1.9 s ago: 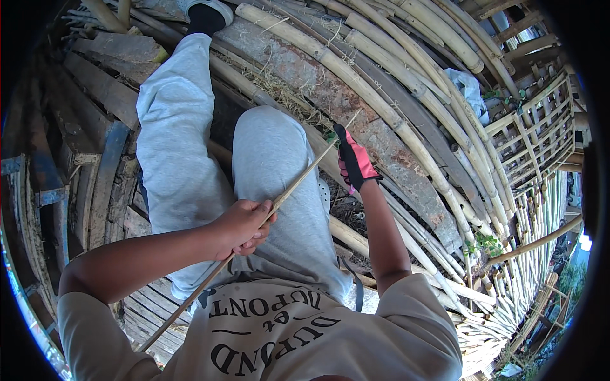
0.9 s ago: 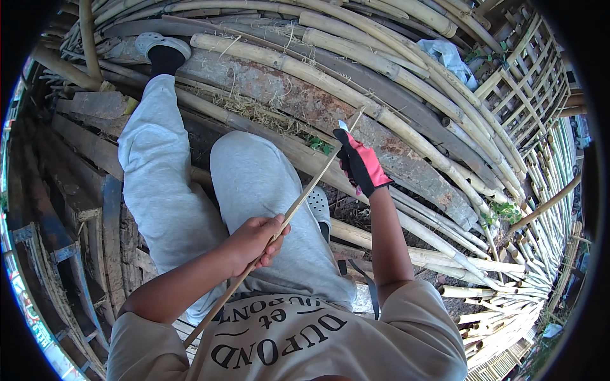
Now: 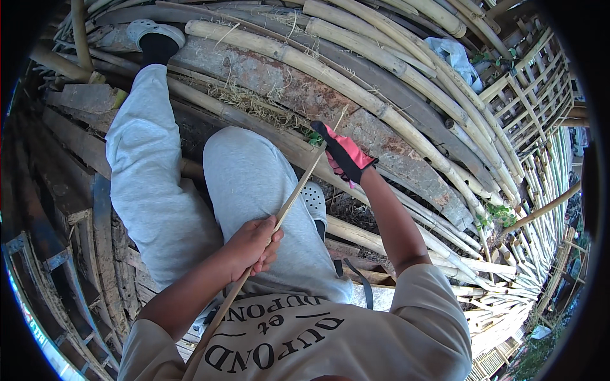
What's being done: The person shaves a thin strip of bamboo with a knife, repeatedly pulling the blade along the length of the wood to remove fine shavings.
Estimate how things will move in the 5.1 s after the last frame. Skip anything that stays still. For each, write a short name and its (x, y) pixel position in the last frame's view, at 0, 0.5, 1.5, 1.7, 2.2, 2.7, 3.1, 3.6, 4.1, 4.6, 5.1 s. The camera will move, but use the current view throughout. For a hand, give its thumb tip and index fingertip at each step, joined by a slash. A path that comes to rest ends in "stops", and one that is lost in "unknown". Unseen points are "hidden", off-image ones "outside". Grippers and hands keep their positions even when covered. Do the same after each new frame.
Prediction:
thin bamboo strip: (277, 225) (275, 225) (274, 223) (276, 226) (276, 225) (281, 223) (283, 226) (292, 231) (296, 233) (293, 224) (299, 232)
small knife: hidden hidden hidden hidden hidden hidden hidden (304, 181) (308, 186) (304, 190) (323, 195)
left hand: (273, 216)/(275, 238) (271, 214)/(273, 237) (269, 213)/(274, 236) (273, 214)/(276, 237) (271, 214)/(275, 236) (275, 211)/(280, 234) (278, 211)/(285, 235) (282, 230)/(288, 255) (285, 236)/(284, 264) (281, 227)/(286, 253) (289, 231)/(289, 258)
right hand: (328, 135)/(336, 153) (322, 147)/(312, 134) (313, 166)/(305, 148) (313, 156)/(305, 145) (297, 172)/(292, 150) (304, 189)/(290, 164) (298, 188)/(287, 198) (315, 190)/(307, 175) (326, 196)/(312, 195) (310, 211)/(300, 186) (335, 179)/(325, 208)

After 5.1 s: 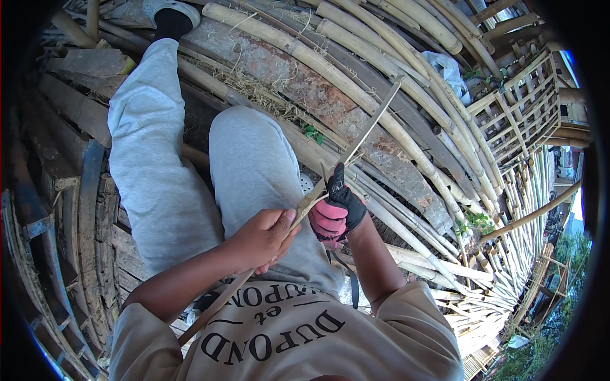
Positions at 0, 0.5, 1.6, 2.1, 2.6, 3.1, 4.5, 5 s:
thin bamboo strip: (303, 209) (299, 183) (240, 149) (212, 141) (188, 145) (185, 146) (283, 182) (280, 183)
small knife: (325, 177) (316, 136) (527, 352) (398, 79) hidden (384, 69) (335, 88) (317, 107)
left hand: (295, 207)/(291, 235) (293, 173)/(289, 201) (233, 147)/(238, 176) (210, 138)/(218, 163) (185, 132)/(192, 151) (183, 135)/(191, 154) (277, 180)/(278, 204) (274, 183)/(276, 206)
right hand: (337, 163)/(326, 190) (323, 159)/(324, 120) (530, 339)/(527, 274) (388, 70)/(380, 72) unknown

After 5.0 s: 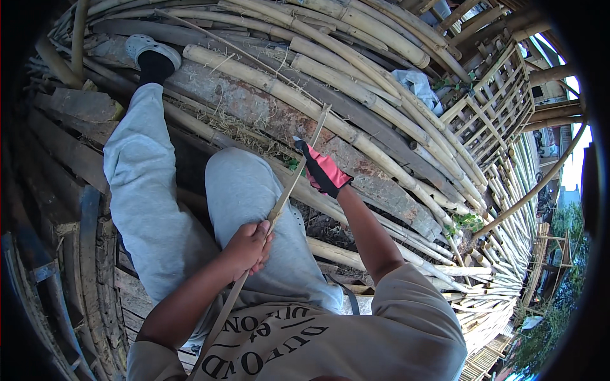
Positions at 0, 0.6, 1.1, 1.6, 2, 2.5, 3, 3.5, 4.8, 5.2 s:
thin bamboo strip: (273, 219) (282, 228) (294, 226) (294, 228) (294, 227) (294, 221) (216, 182) (191, 159) (252, 220) (258, 218)
small knife: (298, 142) (291, 169) (309, 175) (293, 192) (291, 197) (311, 226) (430, 233) (440, 122) (278, 191) (330, 133)
long bamboo shaving: hidden hidden hidden hidden hidden (306, 241) (317, 263) hidden hidden hidden
left hand: (267, 219)/(271, 240) (278, 220)/(282, 242) (290, 219)/(294, 239) (292, 218)/(294, 239) (291, 220)/(292, 241) (291, 211)/(295, 233) (226, 117)/(233, 131) (197, 94)/(204, 103) (258, 210)/(255, 228) (258, 213)/(259, 231)
right hand: (305, 154)/(299, 162) (302, 195)/(289, 175) (314, 193)/(305, 198) (305, 217)/(293, 194) (304, 205)/(299, 227) (327, 221)/(309, 222) (449, 208)/(405, 259) (442, 124)/(437, 127) (282, 192)/(292, 186) (334, 135)/(339, 137)

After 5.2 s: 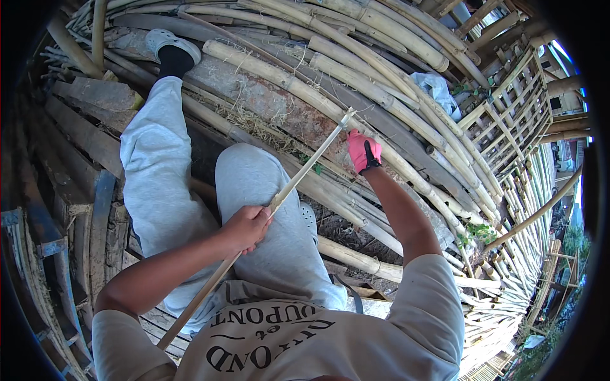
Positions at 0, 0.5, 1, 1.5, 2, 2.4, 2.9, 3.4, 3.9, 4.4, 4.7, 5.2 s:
thin bamboo strip: (268, 211) (271, 212) (269, 213) (272, 214) (272, 215) (272, 215) (278, 207) (279, 205) stops
small knife: (347, 133) (301, 173) (325, 145) (304, 177) (348, 127) (365, 111) (317, 126) (313, 146) (323, 131) (299, 170) (333, 122) (315, 155)
left hand: (268, 207)/(268, 225) (268, 208)/(267, 228) (267, 209)/(266, 228) (267, 208)/(268, 228) (269, 208)/(271, 229) (267, 207)/(271, 227) (277, 199)/(277, 219) stops
right hand: (351, 135)/(356, 137) (304, 173)/(317, 176) (327, 143)/(338, 153) (304, 176)/(320, 183) (347, 118)/(355, 124) (363, 101)/(376, 107) (325, 134)/(325, 132) (327, 159)/(328, 168) (325, 145)/(333, 151) (299, 168)/(320, 174) (330, 129)/(345, 137) (324, 161)/(326, 160)

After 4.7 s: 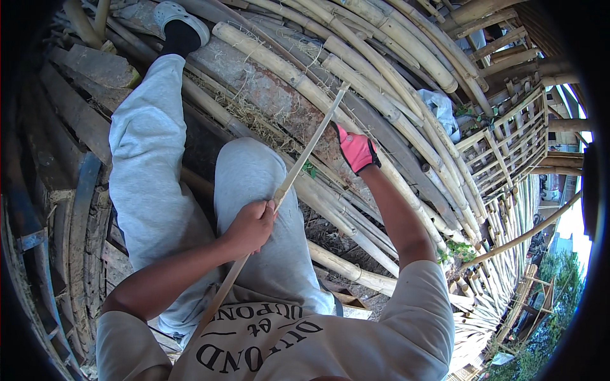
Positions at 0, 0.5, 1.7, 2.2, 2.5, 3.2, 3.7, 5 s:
thin bamboo strip: (274, 204) (277, 208) (271, 199) (290, 181) (273, 170) (154, 224) (144, 373) (193, 104)
small knife: (335, 128) (316, 161) (368, 140) (343, 154) (390, 147) (403, 110) (435, 162) (305, 40)
left hand: (273, 200)/(272, 221) (273, 201)/(272, 221) (264, 195)/(268, 216) (264, 197)/(259, 193) (312, 312)/(313, 244) unknown
right hand: (332, 134)/(346, 144) (325, 169)/(326, 167) (370, 152)/(363, 133) (339, 171)/(337, 154) (382, 162)/(382, 141) (393, 111)/(386, 109) (431, 157)/(419, 144) (311, 42)/(306, 52)

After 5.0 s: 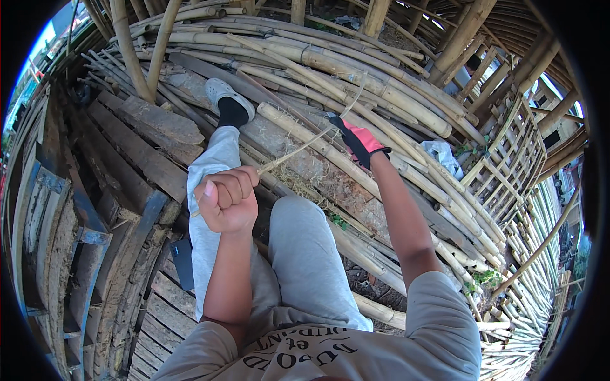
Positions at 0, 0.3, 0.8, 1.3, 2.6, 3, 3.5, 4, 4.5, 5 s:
thin bamboo strip: (294, 152) (288, 150) (285, 151) (270, 150) (277, 159) (286, 155) (294, 169) (294, 171) (307, 176) (310, 177)
small knife: (333, 118) (314, 120) (269, 134) (251, 139) (301, 144) (298, 158) (337, 109) (325, 127) (304, 174) (309, 168)
left hand: (209, 181)/(220, 204) (203, 181)/(216, 203) (198, 180)/(211, 201) (190, 180)/(205, 201) (213, 185)/(221, 207) (212, 190)/(224, 213) (271, 208)/(279, 164) (290, 163)/(297, 169) (304, 175)/(307, 183) (303, 176)/(308, 187)
right hand: (337, 119)/(333, 127) (324, 128)/(331, 151) (284, 141)/(294, 169) (264, 162)/(256, 142) (305, 143)/(319, 151) (313, 167)/(300, 158) (332, 113)/(320, 129) (334, 152)/(326, 133) (323, 170)/(335, 173) (323, 164)/(336, 163)

